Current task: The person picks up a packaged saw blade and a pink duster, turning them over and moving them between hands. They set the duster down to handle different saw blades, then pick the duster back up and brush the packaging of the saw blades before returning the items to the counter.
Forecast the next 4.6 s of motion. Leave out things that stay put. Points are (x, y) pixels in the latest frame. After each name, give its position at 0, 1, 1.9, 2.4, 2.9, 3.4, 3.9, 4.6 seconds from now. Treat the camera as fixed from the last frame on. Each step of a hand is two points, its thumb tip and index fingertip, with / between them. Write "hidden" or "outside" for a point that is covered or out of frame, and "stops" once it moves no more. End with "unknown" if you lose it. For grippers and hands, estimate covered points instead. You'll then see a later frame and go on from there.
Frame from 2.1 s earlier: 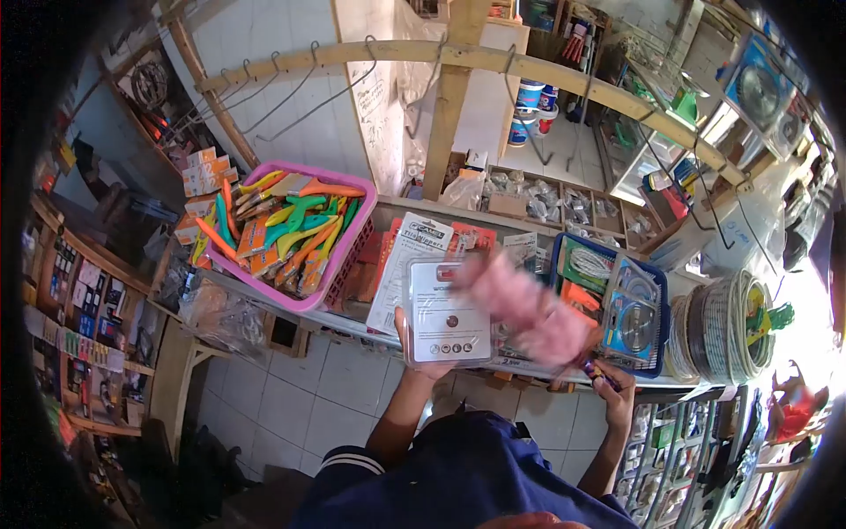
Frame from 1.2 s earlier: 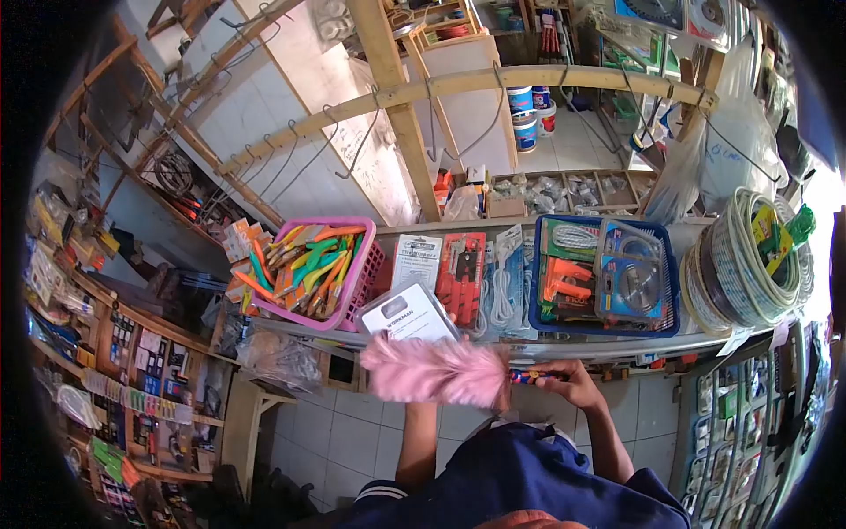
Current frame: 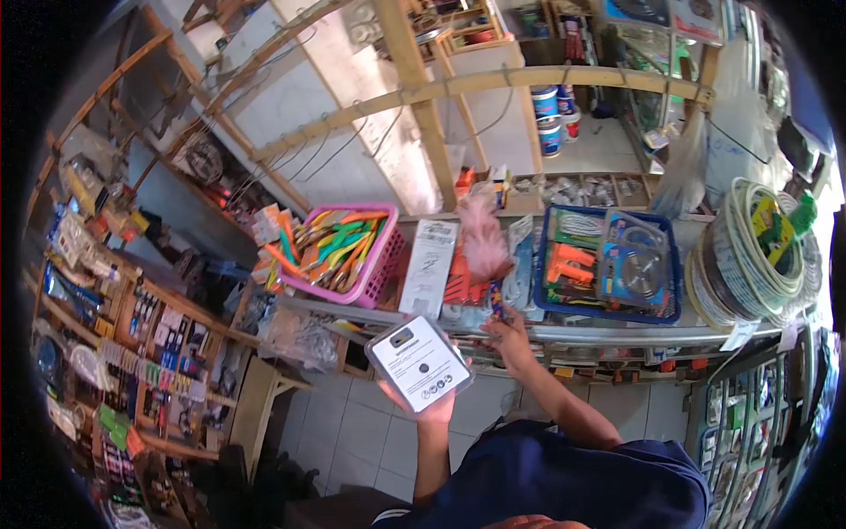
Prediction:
packaged saw blade, blue front and white back: (419, 362) (550, 279) (714, 15) outside (718, 1) (704, 13) outside outside
left hand: (378, 382)/(411, 334) (582, 322)/(524, 268) outside outside unknown
right hand: (492, 321)/(504, 307) (577, 353)/(566, 310) (756, 40)/(744, 38) unknown

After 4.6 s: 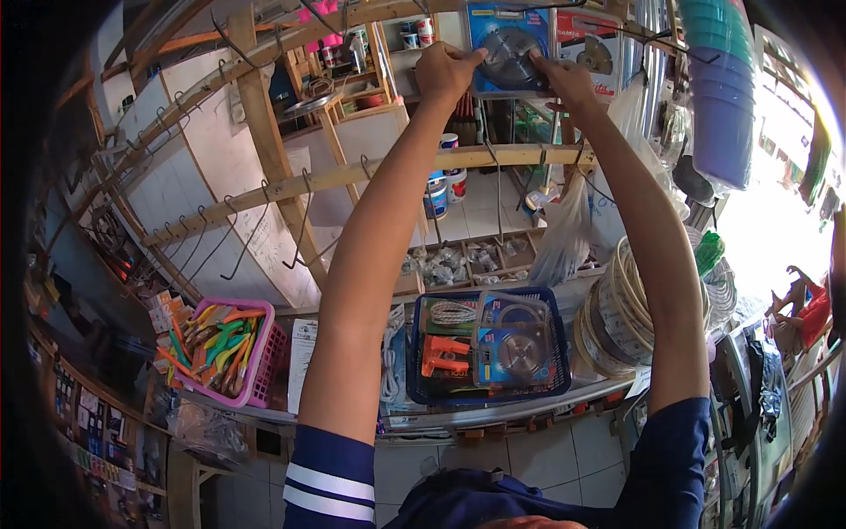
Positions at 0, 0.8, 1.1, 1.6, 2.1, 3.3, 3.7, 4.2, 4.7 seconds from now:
pink feather duster: (364, 366) (364, 366) (364, 366) (364, 366) (364, 366) (364, 366) (343, 359) (305, 442) (316, 422)
packaged saw blade, blue front and white back: (510, 53) (512, 61) (511, 91) (510, 73) (510, 73) (510, 73) (510, 73) (510, 73) hidden
packaged saw blade, blue card in clear plastic: (514, 344) (514, 344) (514, 344) (514, 344) (510, 347) (345, 457) (309, 446) (276, 398) (260, 400)
left hand: (482, 56)/(460, 57) (482, 59)/(459, 58) (481, 65)/(453, 59) (513, 335)/(509, 315) (495, 386)/(480, 369) (322, 466)/(338, 450) (287, 457)/(299, 440) (259, 424)/(271, 406) (243, 416)/(255, 396)
right hand: (532, 54)/(543, 76) (533, 58)/(546, 72) (544, 69)/(597, 54) (551, 330)/(557, 307) (525, 353)/(530, 325) (381, 428)/(395, 413) (378, 408)/(374, 421) (376, 468)/(378, 457) (383, 460)/(384, 444)

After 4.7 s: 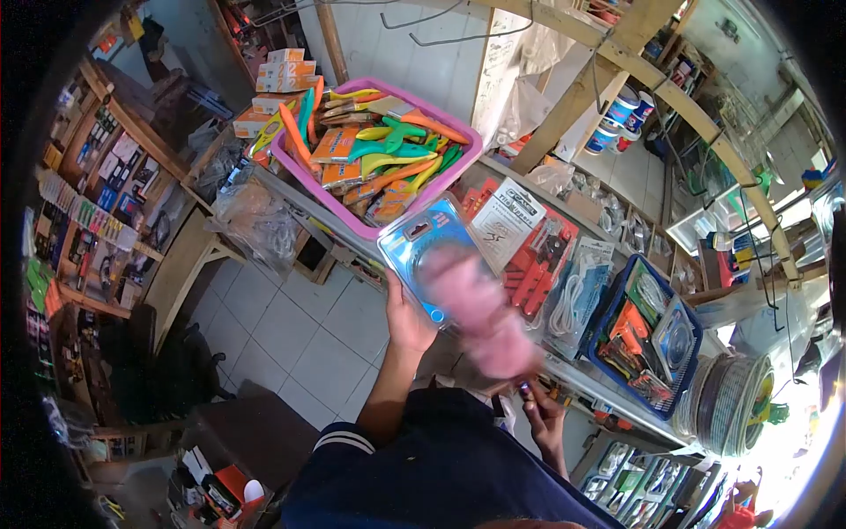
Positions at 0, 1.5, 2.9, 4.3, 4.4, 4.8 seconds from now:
pink feather duster: (486, 324) (512, 339) (526, 338) (560, 327) (552, 337) (552, 344)
packaged saw blade, blue card in clear plastic: (434, 261) (424, 255) (470, 309) (466, 345) (461, 345) (461, 333)
left hand: (386, 268)/(426, 251) (375, 267)/(412, 241) (425, 278)/(459, 279) (417, 286)/(468, 304) (417, 285)/(466, 301) (416, 279)/(462, 291)
right hand: (530, 402)/(532, 381) (565, 406)/(568, 386) (588, 404)/(589, 383) (616, 393)/(619, 371) stops

